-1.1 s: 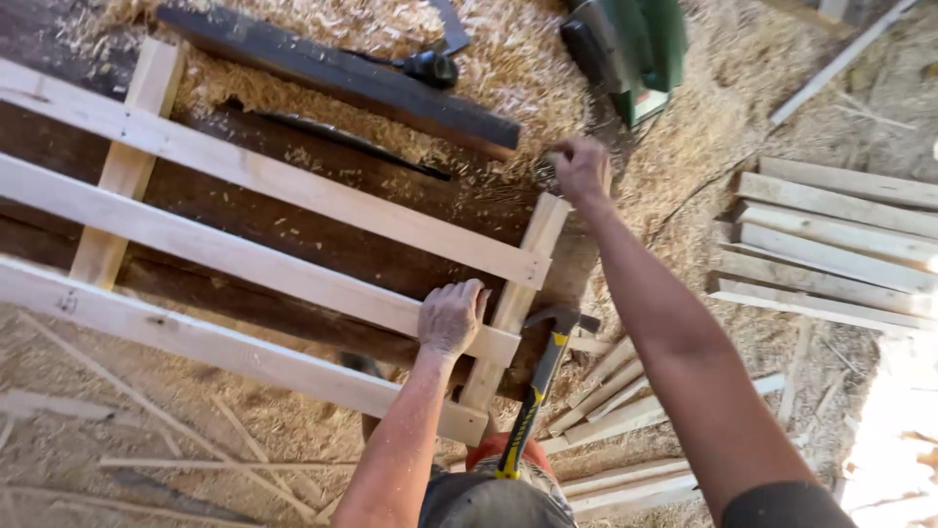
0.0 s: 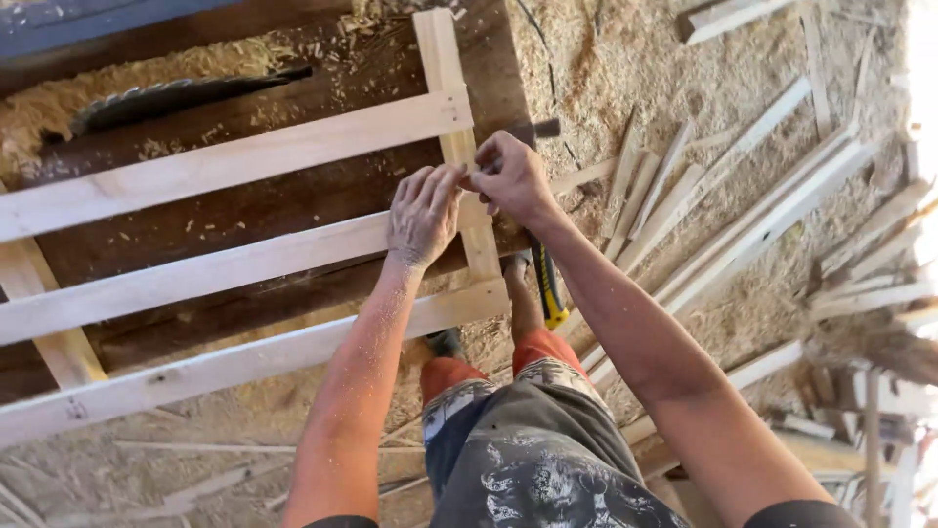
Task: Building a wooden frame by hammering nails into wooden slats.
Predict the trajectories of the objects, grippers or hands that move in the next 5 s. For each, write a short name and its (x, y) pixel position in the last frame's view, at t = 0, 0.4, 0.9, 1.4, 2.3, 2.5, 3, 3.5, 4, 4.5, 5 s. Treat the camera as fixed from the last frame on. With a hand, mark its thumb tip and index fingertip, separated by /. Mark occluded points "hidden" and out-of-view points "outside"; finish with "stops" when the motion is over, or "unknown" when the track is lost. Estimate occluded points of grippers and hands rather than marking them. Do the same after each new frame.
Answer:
claw hammer with yellow and black handle: (541, 258) (541, 258) (549, 207) (567, 300) (559, 267) (515, 243) (520, 236) (522, 230) (523, 219) (523, 209) (523, 206)
small metal nail: (465, 175) (462, 180) (474, 193) (476, 189) (469, 198) hidden hidden hidden hidden hidden hidden
small metal nail: hidden hidden hidden hidden hidden hidden hidden hidden hidden (448, 189) (470, 172)
left hand: (458, 190)/(456, 166) (457, 189)/(452, 183) (465, 199)/(461, 194) (463, 202)/(462, 194) (427, 186)/(423, 161) (429, 187)/(425, 163) (427, 190)/(423, 163) (356, 42)/(344, 29) (341, 53)/(336, 54) (454, 197)/(448, 185) (470, 177)/(469, 167)
right hand: (467, 176)/(482, 167) (501, 179)/(525, 179) (541, 241)/(554, 235) (549, 327)/(550, 312) (535, 303)/(534, 301) (529, 276)/(537, 287) (532, 271)/(548, 273) (546, 264)/(563, 269) (545, 256)/(556, 258) (533, 244)/(549, 249) (531, 244)/(545, 256)

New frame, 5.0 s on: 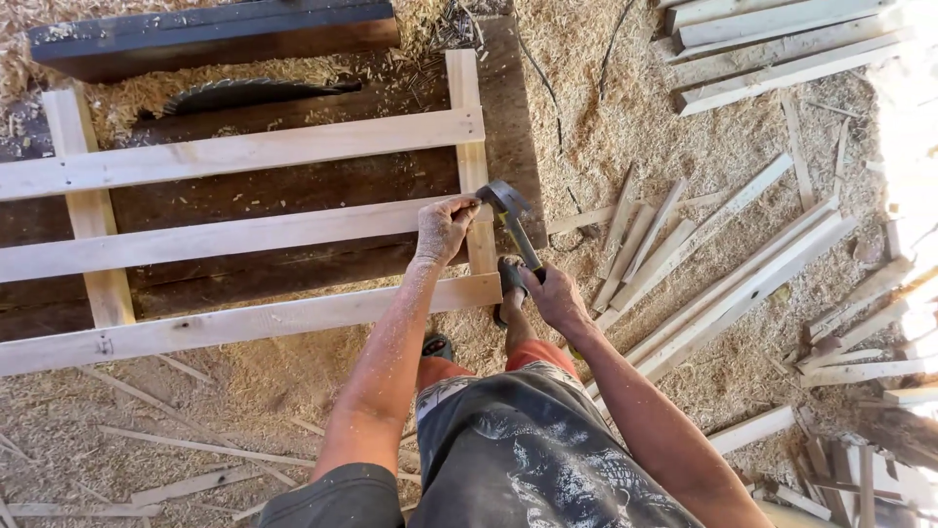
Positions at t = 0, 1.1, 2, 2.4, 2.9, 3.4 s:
claw hammer with yellow and black handle: (520, 238) (530, 253) (521, 245) (527, 251) (539, 258) (534, 244)
left hand: (476, 207)/(476, 200) (438, 204)/(431, 182) (438, 203)/(436, 188) (440, 206)/(440, 191) (416, 108)/(395, 108) (394, 90)/(386, 94)
right hand: (524, 270)/(537, 284) (543, 288)/(554, 303) (543, 278)/(558, 280) (554, 276)/(571, 275) (570, 282)/(581, 278) (562, 275)/(576, 275)

